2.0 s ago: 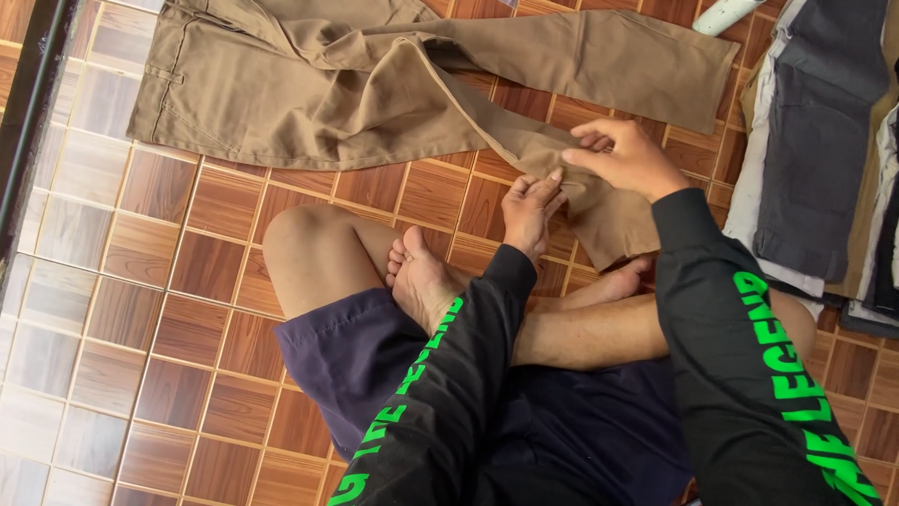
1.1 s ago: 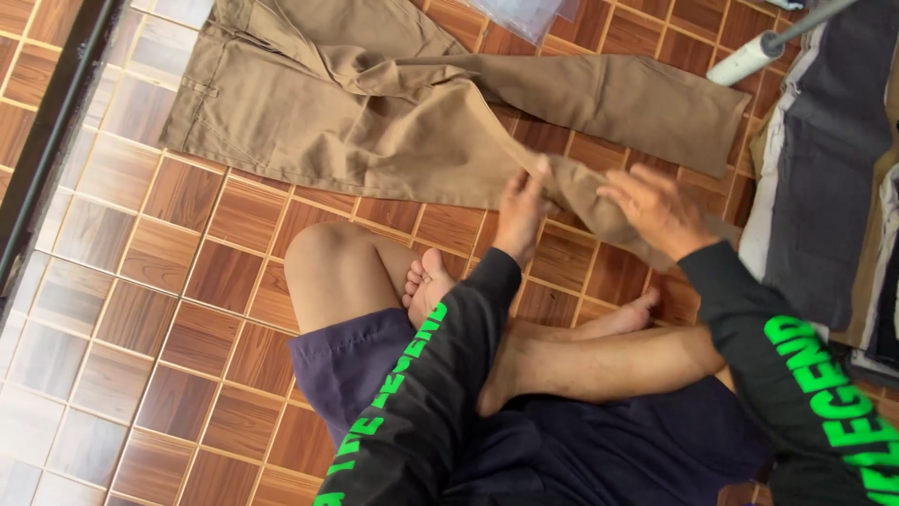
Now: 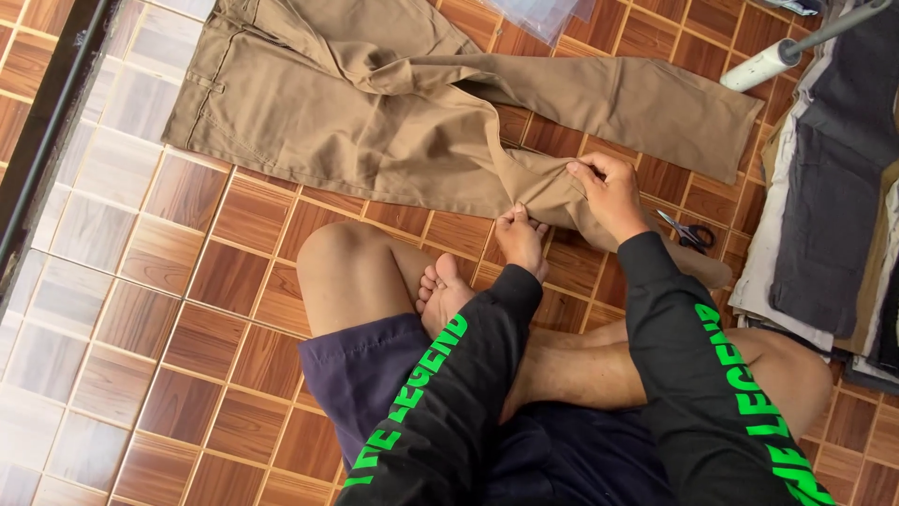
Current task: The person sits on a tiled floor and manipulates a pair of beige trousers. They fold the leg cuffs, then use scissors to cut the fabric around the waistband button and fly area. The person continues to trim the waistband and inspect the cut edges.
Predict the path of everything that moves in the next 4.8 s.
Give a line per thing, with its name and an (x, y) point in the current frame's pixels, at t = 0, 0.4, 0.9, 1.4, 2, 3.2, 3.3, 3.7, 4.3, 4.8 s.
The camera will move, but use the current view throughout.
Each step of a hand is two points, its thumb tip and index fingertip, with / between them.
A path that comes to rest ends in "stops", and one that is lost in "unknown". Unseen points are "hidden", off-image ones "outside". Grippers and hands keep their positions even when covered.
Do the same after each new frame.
beige trousers: (428, 112) (427, 111) (446, 114) (586, 121) (600, 144) (609, 145) (627, 145) (634, 154) (636, 106) (632, 127)
left hand: (517, 200)/(523, 206) (499, 169)/(501, 175) (510, 170)/(506, 168) (418, 182)/(412, 185) (435, 192)/(403, 180) (535, 181)/(538, 191) (502, 217)/(497, 182) (521, 180)/(518, 177) (542, 164)/(547, 150) (532, 176)/(534, 171)
right hand: (572, 166)/(570, 169) (567, 173)/(566, 186) (620, 183)/(625, 187) (844, 179)/(835, 184) (777, 241)/(806, 217) (614, 229)/(616, 228) (620, 234)/(619, 216) (683, 250)/(689, 243) (681, 178)/(685, 154) (609, 194)/(619, 168)

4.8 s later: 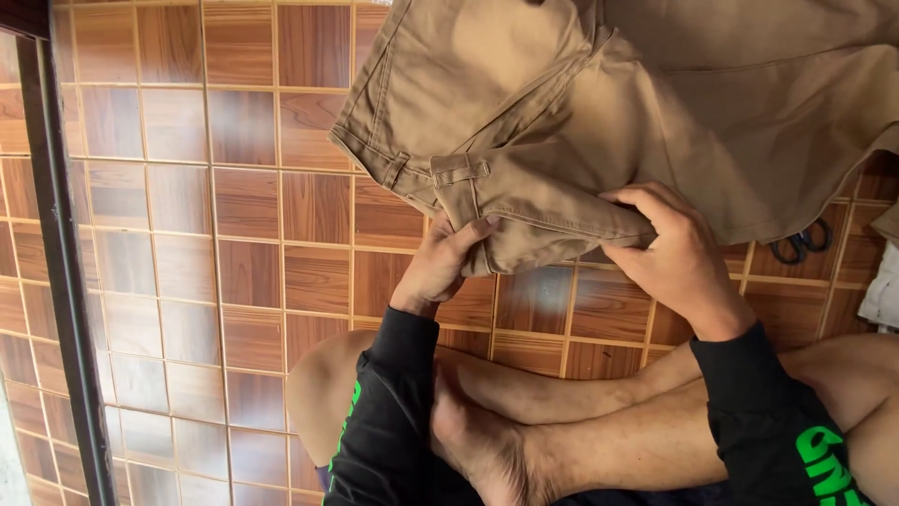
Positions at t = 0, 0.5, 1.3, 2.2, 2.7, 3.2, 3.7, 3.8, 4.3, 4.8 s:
left hand: (489, 228)/(493, 212) (498, 237)/(498, 227) (528, 271)/(525, 267) (520, 227)/(527, 246) (498, 204)/(501, 218) (518, 226)/(508, 207) (528, 251)/(499, 186) (526, 238)/(472, 186) (535, 253)/(538, 236) (529, 253)/(538, 231)
right hand: (596, 237)/(601, 198) (587, 235)/(595, 215) (588, 222)/(587, 231) (585, 224)/(585, 233) (611, 229)/(618, 215) (602, 223)/(596, 227) (593, 223)/(586, 229) (590, 223)/(588, 222) (567, 239)/(568, 223) (559, 251)/(565, 219)

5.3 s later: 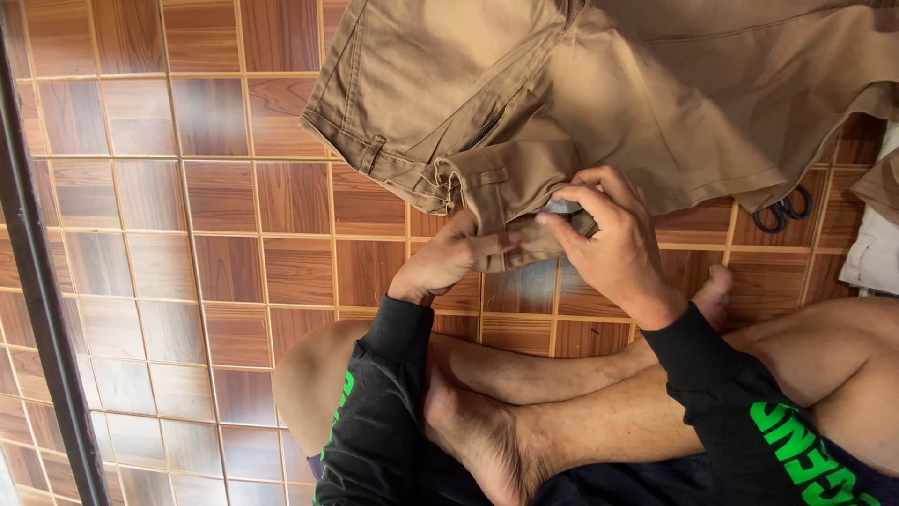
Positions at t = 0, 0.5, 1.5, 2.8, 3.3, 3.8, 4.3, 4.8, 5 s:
beige trousers: (593, 77) (589, 80) (575, 103) (564, 94) (566, 97) (568, 96) (572, 95) (575, 95) (577, 109)
left hand: (513, 243)/(519, 236) (522, 235)/(513, 185) (431, 171)/(442, 157) (502, 210)/(505, 195) (504, 213)/(508, 168) (513, 222)/(507, 173) (519, 230)/(513, 183) (511, 223)/(499, 181) (497, 228)/(484, 186)
right hand: (540, 215)/(556, 199) (548, 217)/(535, 224) (544, 253)/(539, 259) (512, 229)/(527, 184) (521, 219)/(530, 201) (529, 215)/(528, 200) (545, 198)/(537, 200) (537, 201)/(541, 193) (673, 197)/(692, 188)

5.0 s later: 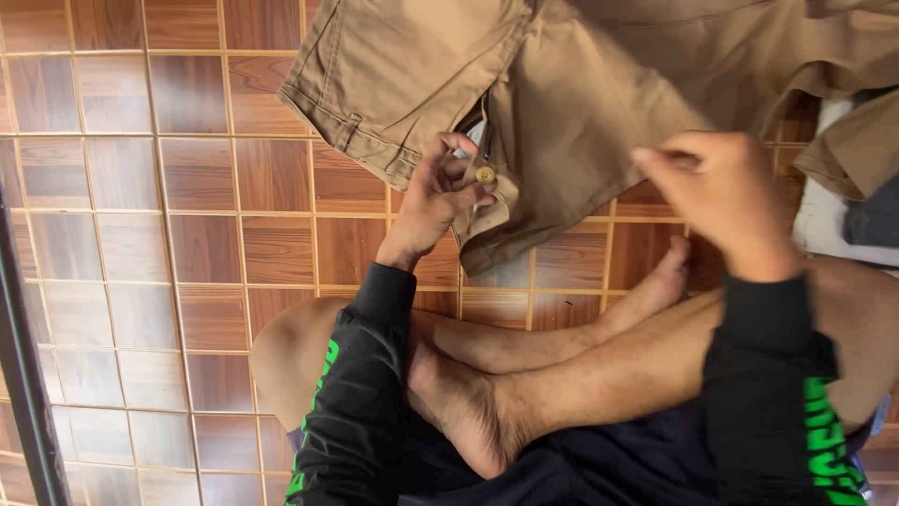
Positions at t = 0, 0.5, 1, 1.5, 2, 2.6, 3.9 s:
beige trousers: (555, 77) (554, 113) (534, 124) (549, 128) (557, 85) (559, 73) (559, 74)
black-handled scissors: (724, 171) (732, 172) (707, 178) (814, 223) (575, 264) (566, 252) (545, 225)
left hand: (485, 193)/(472, 152) (466, 215)/(467, 165) (454, 222)/(449, 173) (460, 220)/(438, 164) (493, 211)/(466, 179) (482, 194)/(478, 186) (483, 195)/(482, 191)
right hand: (644, 159)/(661, 153) (724, 182)/(748, 177) (702, 184)/(727, 176) (836, 229)/(858, 218) (568, 282)/(590, 269) (553, 279)/(583, 273) (540, 250)/(576, 247)

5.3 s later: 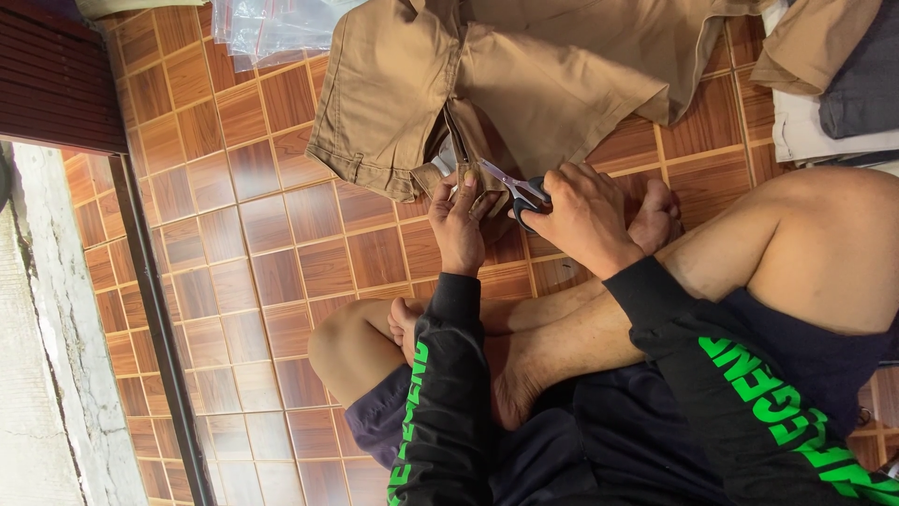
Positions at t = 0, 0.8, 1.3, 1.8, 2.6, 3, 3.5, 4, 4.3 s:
beige trousers: (501, 74) (505, 74) (511, 73) (509, 96) (520, 94) (501, 90) (452, 73) (460, 58) (471, 59)
black-handled scissors: (520, 190) (534, 166) (595, 163) (731, 118) stops
left hand: (469, 178)/(469, 174) (465, 179)/(466, 174) (472, 184)/(464, 179) (473, 196)/(464, 180) (488, 197)/(470, 180) (469, 191)/(460, 181) (428, 153)/(430, 152) (434, 135)/(445, 131) (455, 148)/(458, 139)
right hand: (519, 209)/(554, 202) (539, 193)/(565, 181) (614, 195)/(632, 188) (753, 161)/(774, 144) unknown

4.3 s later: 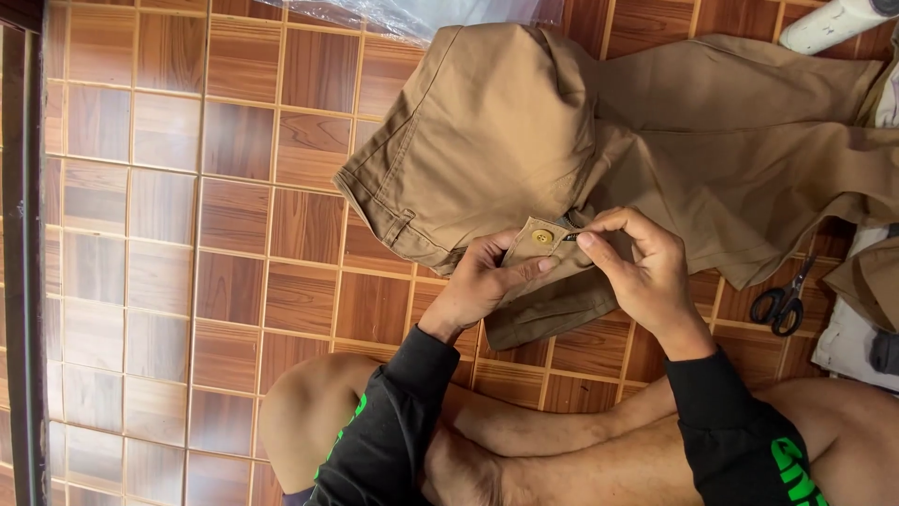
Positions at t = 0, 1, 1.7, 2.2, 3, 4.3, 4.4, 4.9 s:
left hand: (546, 265)/(549, 248) (529, 234)/(537, 252) (529, 235)/(536, 251) (532, 231)/(538, 253) (551, 251)/(556, 233) (561, 271)/(562, 251) stops
right hand: (578, 239)/(584, 241) (559, 260)/(576, 245) (560, 271)/(572, 256) (585, 238)/(575, 213) (578, 256)/(580, 248) (603, 230)/(600, 216) (600, 230)/(598, 218) (583, 255)/(596, 243)

